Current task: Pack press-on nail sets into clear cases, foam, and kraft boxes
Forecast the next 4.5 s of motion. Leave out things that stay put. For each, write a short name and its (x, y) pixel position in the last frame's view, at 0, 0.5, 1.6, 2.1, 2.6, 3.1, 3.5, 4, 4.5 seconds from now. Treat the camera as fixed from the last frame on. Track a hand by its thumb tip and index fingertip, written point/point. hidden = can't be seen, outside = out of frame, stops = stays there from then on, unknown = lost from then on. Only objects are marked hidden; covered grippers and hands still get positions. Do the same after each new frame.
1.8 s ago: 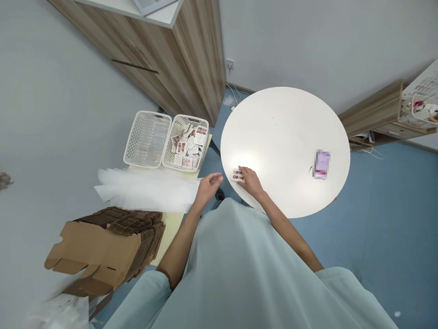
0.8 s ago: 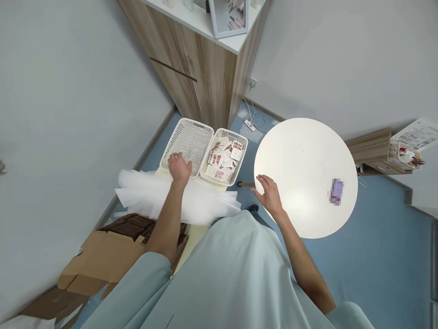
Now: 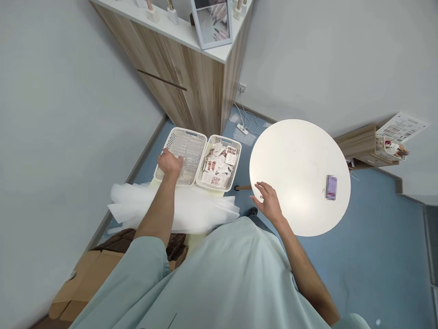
clear hinged plastic case: hidden (177, 165) (247, 177) (306, 201) (309, 210) (306, 213) (308, 206) (298, 206) (263, 202)
left hand: (181, 158)/(169, 152) (186, 158)/(171, 153) (249, 184)/(230, 163) (306, 213)/(302, 189) (318, 218)/(299, 197) (312, 221)/(297, 201) (311, 217)/(300, 199) (299, 211)/(290, 196) (263, 207)/(256, 195)
right hand: (252, 196)/(252, 185) (257, 198)/(258, 187) (271, 199)/(270, 184) (304, 211)/(305, 197) (317, 223)/(310, 210) (315, 224)/(306, 212) (320, 206)/(306, 204) (304, 201)/(296, 202) (271, 196)/(271, 189)

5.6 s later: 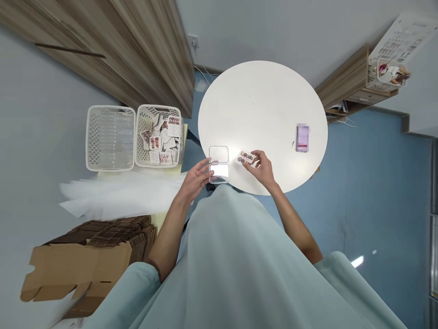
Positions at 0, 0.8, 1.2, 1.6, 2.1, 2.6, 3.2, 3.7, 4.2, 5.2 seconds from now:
card of purple press-on nails: (246, 158) (239, 170) (239, 172) (236, 172) (236, 164) (237, 164) (224, 163) (220, 162) stops
clear hinged plastic case: (219, 165) (238, 161) (239, 163) (237, 162) (236, 164) (237, 164) (224, 162) (220, 162) stops
white foam wrapping sheet: hidden hidden hidden hidden hidden hidden hidden hidden (170, 187) (152, 199)
left hand: (215, 171)/(212, 159) (239, 166)/(234, 153) (237, 167)/(235, 155) (232, 165)/(231, 154) (230, 157)/(231, 150) (231, 163)/(228, 154) (222, 165)/(217, 164) (213, 166)/(213, 162) (181, 181)/(180, 177) (136, 199)/(142, 193)
right hand: (243, 163)/(250, 154) (243, 174)/(242, 165) (253, 147)/(252, 146) (252, 141)/(247, 144) (247, 172)/(250, 167) (246, 170)/(245, 174) (230, 169)/(231, 172) (223, 166)/(224, 171) (210, 168)/(214, 170) (158, 192)/(159, 188)

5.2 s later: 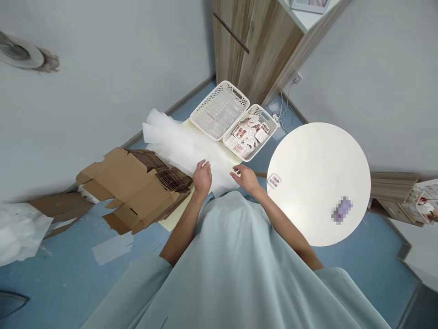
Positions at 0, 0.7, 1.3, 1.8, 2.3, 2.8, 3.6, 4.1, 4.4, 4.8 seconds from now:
card of purple press-on nails: (274, 181) (274, 181) (274, 181) (274, 181) (274, 181) (274, 181) (292, 196) (295, 203) stops
clear hinged plastic case: (274, 181) (274, 181) (274, 181) (274, 181) (274, 181) (274, 181) (292, 195) (296, 202) stops
white foam wrapping sheet: (219, 174) (261, 161) (313, 196) (308, 197) (305, 197) (305, 197) (302, 195) (305, 196) (308, 196) (305, 190)
left hand: (209, 165)/(212, 163) (258, 175)/(257, 173) (304, 185)/(306, 173) (295, 194)/(294, 179) (293, 191)/(292, 182) (292, 187)/(293, 180) (285, 198)/(296, 191) (288, 203)/(300, 197) (288, 203)/(300, 197) (296, 196)/(292, 195)
right hand: (231, 173)/(231, 170) (269, 179)/(266, 159) (327, 207)/(318, 206) (320, 204)/(315, 205) (307, 212)/(308, 210) (310, 212)/(311, 211) (305, 218)/(305, 217) (307, 220)/(305, 220) (308, 218)/(305, 218) (290, 204)/(288, 205)

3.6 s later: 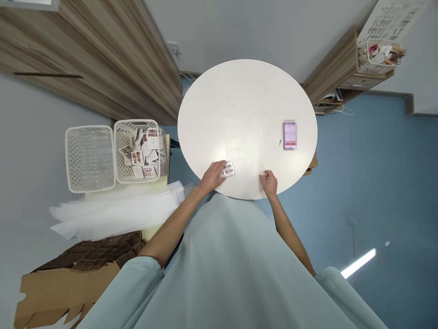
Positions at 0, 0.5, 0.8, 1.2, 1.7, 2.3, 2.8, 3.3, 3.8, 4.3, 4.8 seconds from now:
card of purple press-on nails: (228, 170) (240, 171) (240, 171) (238, 171) (236, 171) (236, 172) hidden hidden hidden hidden hidden
clear hinged plastic case: (228, 169) (240, 170) (240, 170) (238, 170) (236, 171) (236, 172) hidden hidden hidden hidden hidden
white foam wrapping sheet: (244, 157) (245, 156) (243, 157) (237, 153) (235, 153) (235, 154) (236, 155) (236, 155) (235, 154) stops
left hand: (224, 177)/(228, 162) (234, 178)/(240, 163) (233, 177)/(239, 163) (230, 167)/(231, 168) (229, 170)/(229, 173) (229, 170)/(227, 169) (241, 185)/(241, 172) (233, 183)/(242, 174) (235, 175)/(233, 167) (229, 164)/(224, 162) (231, 166)/(237, 157)
right hand: (261, 175)/(263, 173) (263, 175)/(263, 176) (258, 175)/(257, 177) (233, 178)/(233, 180) (235, 176)/(236, 178) (242, 171)/(243, 173) (241, 172)/(243, 175) (250, 178)/(244, 172) (244, 170)/(242, 167) (241, 161)/(243, 161) (238, 167)/(235, 161)

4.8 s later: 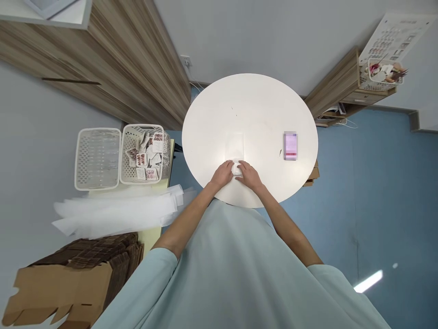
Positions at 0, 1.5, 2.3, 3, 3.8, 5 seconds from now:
white foam wrapping sheet: (235, 159) (237, 161) (235, 178) (235, 170) (213, 175) (213, 176)
left hand: (231, 172)/(237, 164) (234, 168)/(238, 160) (234, 190)/(234, 180) (231, 174)/(228, 173) (209, 182)/(206, 179) (116, 276)/(119, 262)
right hand: (238, 175)/(236, 168) (241, 168)/(237, 161) (238, 191)/(236, 182) (242, 173)/(240, 163) (216, 189)/(216, 179) (171, 235)/(172, 229)

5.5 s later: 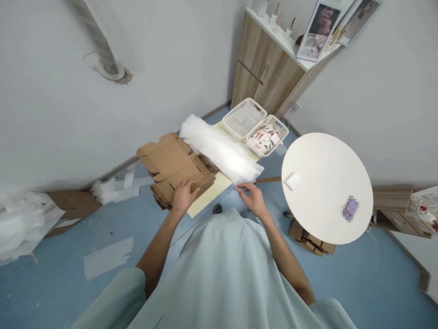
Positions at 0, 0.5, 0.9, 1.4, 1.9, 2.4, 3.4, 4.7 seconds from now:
kraft cardboard box blank: (172, 164) (171, 165) (172, 166) (169, 166) (259, 167) (342, 203) (322, 193) (320, 194)
left hand: (198, 188)/(197, 183) (194, 183)/(196, 183) (195, 183)/(197, 184) (184, 183)/(190, 176) (264, 187)/(287, 181) (343, 212)/(363, 218) (307, 204)/(312, 207) (306, 194)/(310, 187)
right hand: (239, 189)/(236, 188) (206, 192)/(201, 187) (209, 195)/(206, 190) (207, 193)/(205, 188) (304, 179)/(303, 166) (357, 210)/(355, 206) (335, 213)/(335, 209) (314, 210)/(327, 197)

